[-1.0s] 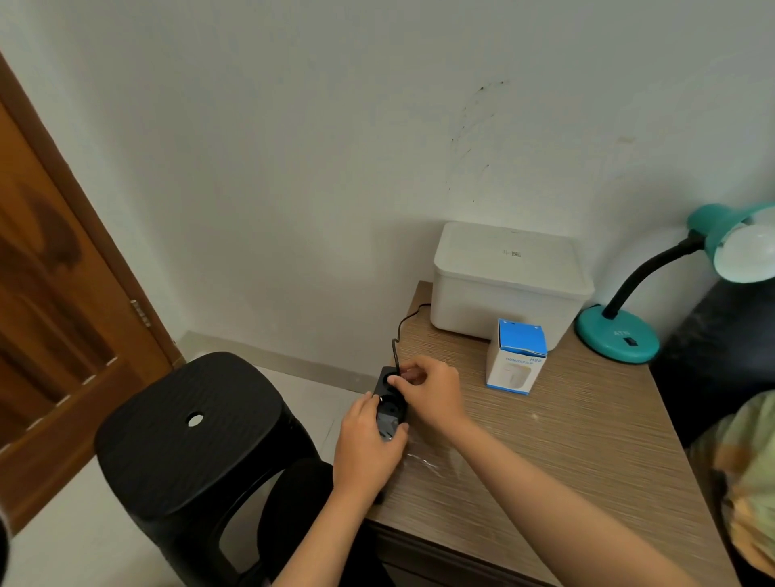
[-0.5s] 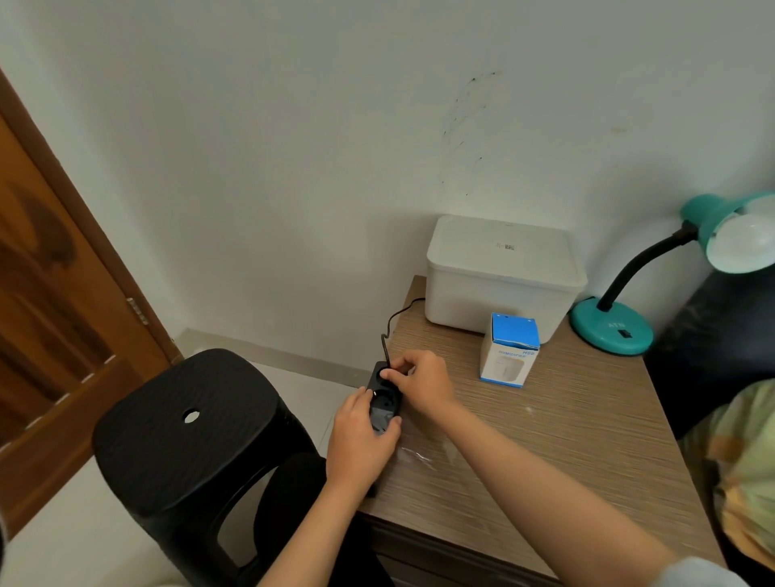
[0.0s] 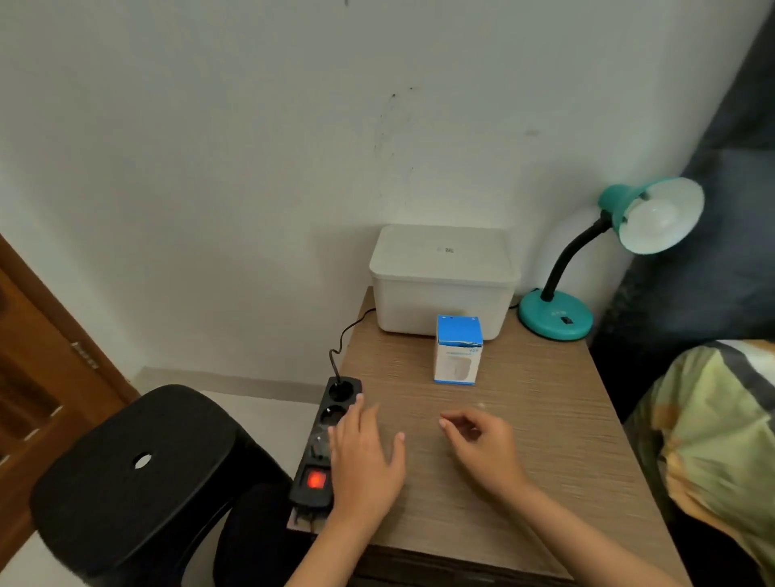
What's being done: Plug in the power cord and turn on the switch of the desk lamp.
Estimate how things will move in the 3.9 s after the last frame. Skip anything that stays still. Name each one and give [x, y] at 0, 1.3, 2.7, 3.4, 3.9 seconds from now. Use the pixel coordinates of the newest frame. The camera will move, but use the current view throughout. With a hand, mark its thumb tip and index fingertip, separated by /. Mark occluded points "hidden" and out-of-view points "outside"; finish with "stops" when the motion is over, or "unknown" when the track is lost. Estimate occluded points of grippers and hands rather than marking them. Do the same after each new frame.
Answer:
left hand: [403, 429]/[377, 396] [548, 372]/[531, 348] stops
right hand: [442, 424]/[439, 419] [537, 329]/[562, 314] stops

